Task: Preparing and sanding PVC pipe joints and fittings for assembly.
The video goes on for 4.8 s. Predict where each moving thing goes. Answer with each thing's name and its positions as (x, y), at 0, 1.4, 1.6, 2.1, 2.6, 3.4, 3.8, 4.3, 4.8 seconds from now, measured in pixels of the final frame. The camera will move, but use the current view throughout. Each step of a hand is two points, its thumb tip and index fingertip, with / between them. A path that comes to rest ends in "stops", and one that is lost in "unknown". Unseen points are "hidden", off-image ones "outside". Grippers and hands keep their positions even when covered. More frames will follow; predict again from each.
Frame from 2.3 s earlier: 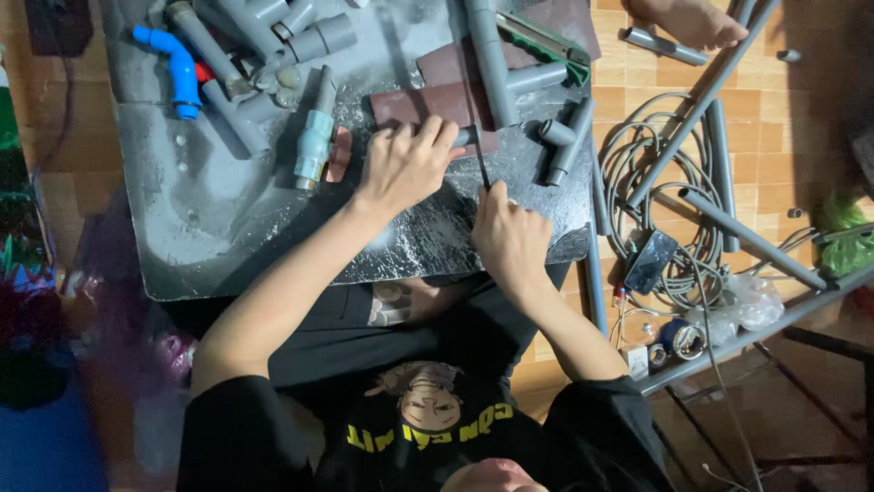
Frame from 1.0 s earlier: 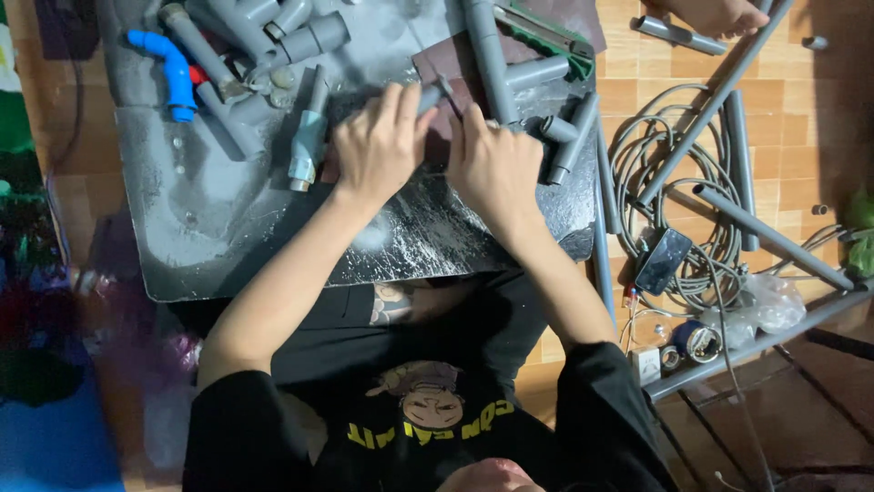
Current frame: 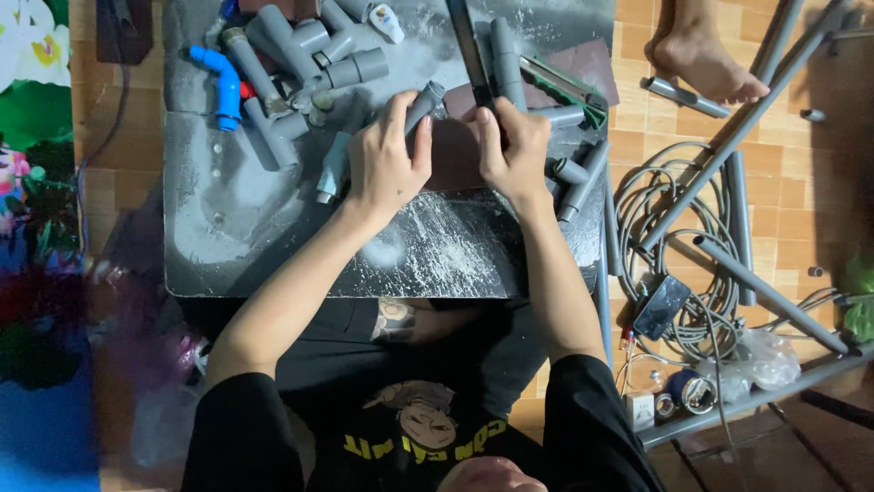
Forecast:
short gray PVC pipe: (414, 111) (417, 158) (420, 158) (420, 166) (408, 146) (410, 131) (415, 131) (432, 117) (430, 118)
hacksaw blade with black taped handle: (470, 52) (383, 96) (373, 109) (375, 115) (433, 109) (476, 62) (462, 71) (481, 62) (477, 60)
left hand: (425, 116)/(416, 97) (422, 135)/(440, 105) (420, 139)/(438, 114) (421, 137)/(433, 122) (416, 114)/(417, 109) (423, 112)/(416, 95) (423, 133)/(425, 81) (443, 124)/(439, 97) (446, 129)/(454, 95)
right hand: (482, 108)/(475, 120) (468, 125)/(460, 107) (466, 132)/(458, 116) (468, 129)/(454, 115) (520, 123)/(516, 109) (474, 107)/(481, 99) (447, 134)/(461, 120) (460, 128)/(475, 100) (460, 130)/(468, 101)

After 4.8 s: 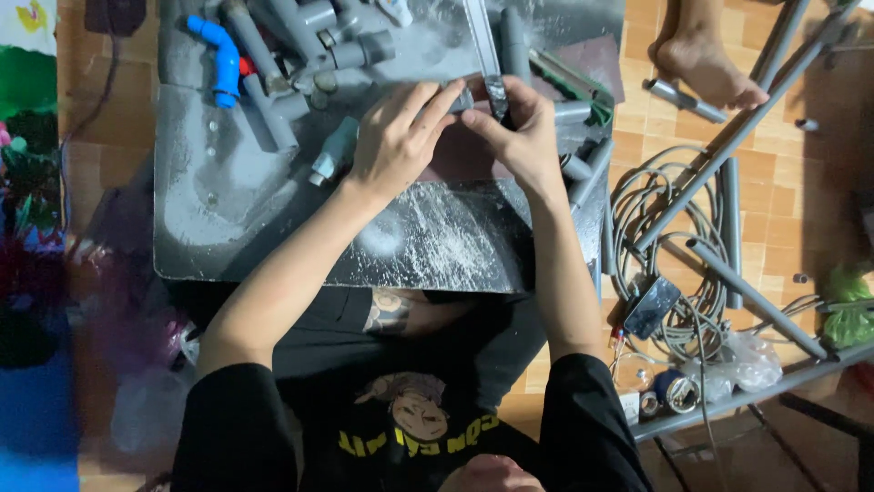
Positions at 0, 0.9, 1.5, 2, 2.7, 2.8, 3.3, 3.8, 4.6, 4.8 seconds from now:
short gray PVC pipe: (434, 105) (431, 111) (441, 99) (447, 105) (466, 82) (466, 88) (448, 105) (432, 105) (425, 105) (420, 115)
hacksaw blade with black taped handle: (485, 48) (473, 55) (495, 53) (501, 47) (538, 46) (534, 44) (502, 54) (516, 53) (501, 49) (485, 55)
left hand: (449, 117)/(460, 81) (449, 114)/(456, 102) (422, 96)/(432, 87) (435, 102)/(426, 102) (426, 104)/(420, 108) (427, 96)/(428, 88) (447, 110)/(452, 90) (425, 100)/(431, 97) (411, 104)/(423, 91) (403, 107)/(420, 88)
right hand: (464, 119)/(473, 89) (458, 128)/(470, 101) (469, 115)/(481, 94) (479, 108)/(489, 91) (505, 86)/(518, 70) (500, 91)/(513, 71) (480, 106)/(487, 90) (496, 93)/(500, 81) (490, 101)/(489, 101) (469, 108)/(469, 110)

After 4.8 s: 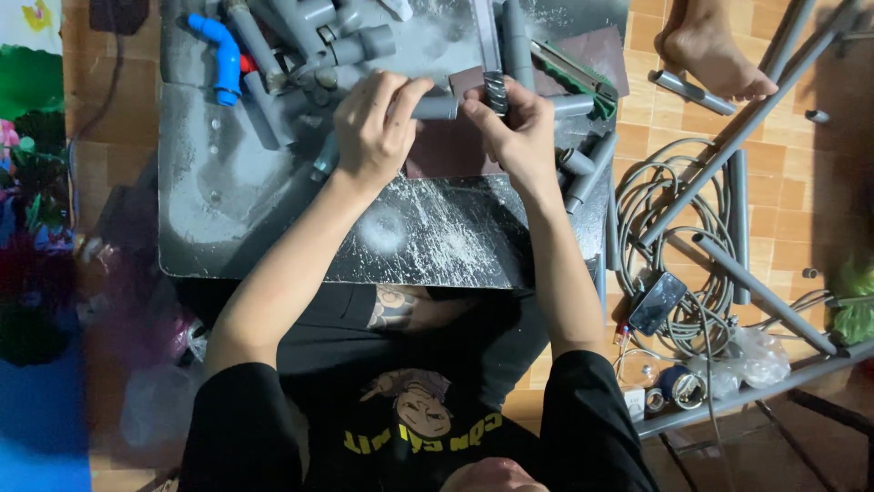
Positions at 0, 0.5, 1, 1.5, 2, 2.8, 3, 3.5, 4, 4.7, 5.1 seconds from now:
short gray PVC pipe: (421, 108) (430, 106) (432, 109) (440, 107) (435, 110) (443, 125) (438, 129) (442, 129) stops
hacksaw blade with black taped handle: (488, 46) (460, 50) (504, 50) (529, 37) (517, 40) (482, 130) (476, 141) stops
left hand: (404, 100)/(421, 80) (417, 93)/(432, 86) (425, 97)/(436, 85) (461, 118)/(444, 90) (444, 126)/(435, 102) (449, 138)/(446, 120) (451, 140)/(447, 122) (455, 140)/(451, 121) (455, 132)/(447, 116) stops
right hand: (471, 101)/(471, 103) (461, 116)/(465, 120) (470, 111)/(475, 109) (509, 77)/(497, 80) (492, 84)/(501, 93) (503, 214)/(510, 171) (497, 229)/(496, 175) (493, 237)/(493, 177) (492, 214)/(492, 168) (492, 224)/(487, 173) (501, 218)/(489, 168)

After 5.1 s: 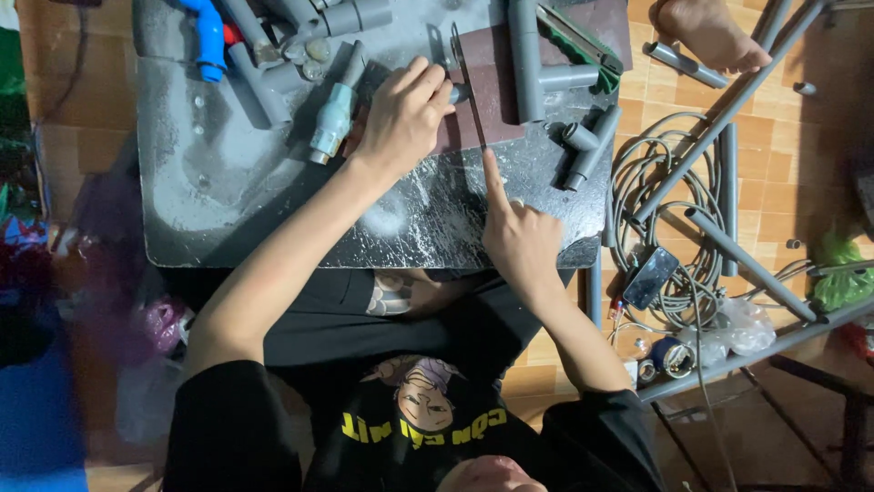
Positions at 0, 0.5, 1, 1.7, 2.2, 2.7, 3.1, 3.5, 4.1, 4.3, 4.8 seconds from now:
hacksaw blade with black taped handle: (477, 116) (467, 71) (465, 65) (460, 68) (459, 52) (462, 73) (465, 82) (462, 64) (467, 116) (454, 51) (468, 61)
right hand: (502, 201)/(491, 148) (488, 166)/(482, 112) (484, 157)/(484, 101) (478, 159)/(479, 109) (478, 150)/(477, 97) (478, 177)/(478, 123) (483, 188)/(478, 130) (479, 179)/(476, 120) (490, 204)/(481, 148) (480, 153)/(471, 92) (482, 151)/(482, 98)

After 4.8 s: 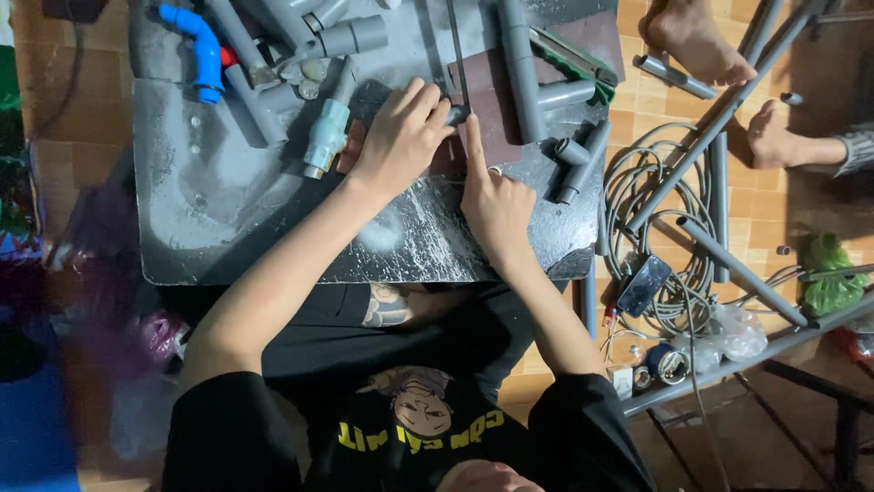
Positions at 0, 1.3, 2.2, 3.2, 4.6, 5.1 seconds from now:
short gray PVC pipe: (438, 119) (439, 111) (434, 116) (425, 106) (437, 119) (439, 122)
hacksaw blade with black taped handle: (463, 77) (466, 115) (457, 82) (453, 96) (462, 85) (463, 85)
left hand: (451, 132)/(444, 108) (450, 120)/(440, 112) (447, 124)/(439, 113) (437, 112)/(427, 106) (449, 128)/(442, 104) (443, 121)/(444, 114)
right hand: (478, 162)/(477, 111) (483, 210)/(483, 154) (476, 178)/(474, 121) (470, 197)/(466, 145) (473, 169)/(481, 120) (477, 168)/(483, 118)

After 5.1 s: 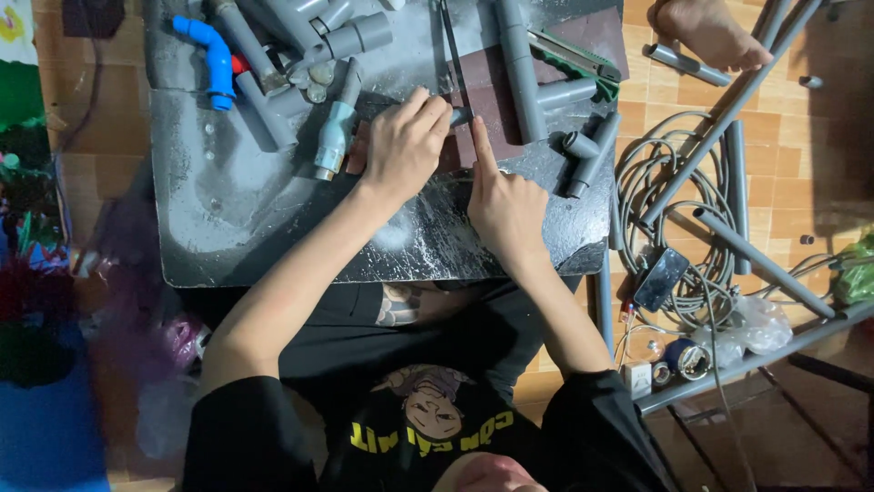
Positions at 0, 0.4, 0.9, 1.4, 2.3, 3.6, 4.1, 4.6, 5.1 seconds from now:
short gray PVC pipe: (441, 120) (437, 119) (439, 114) (438, 113) (431, 112) (405, 75) (420, 70) (418, 93) (418, 95)
hacksaw blade with black taped handle: (463, 82) (464, 96) (469, 113) (471, 125) (460, 102) (444, 42) (412, 30) (423, 43) (423, 43)
left hand: (445, 119)/(446, 111) (450, 121)/(441, 106) (451, 121)/(442, 107) (449, 117)/(440, 103) (444, 112)/(435, 100) (418, 69)/(407, 58) (429, 79)/(429, 52) (416, 90)/(429, 82) (429, 105)/(434, 89)
right hand: (480, 165)/(484, 114) (481, 183)/(482, 131) (487, 200)/(487, 149) (494, 210)/(489, 157) (489, 185)/(479, 130) (465, 97)/(465, 64) (456, 111)/(459, 75) (447, 113)/(462, 84) (449, 124)/(463, 78)

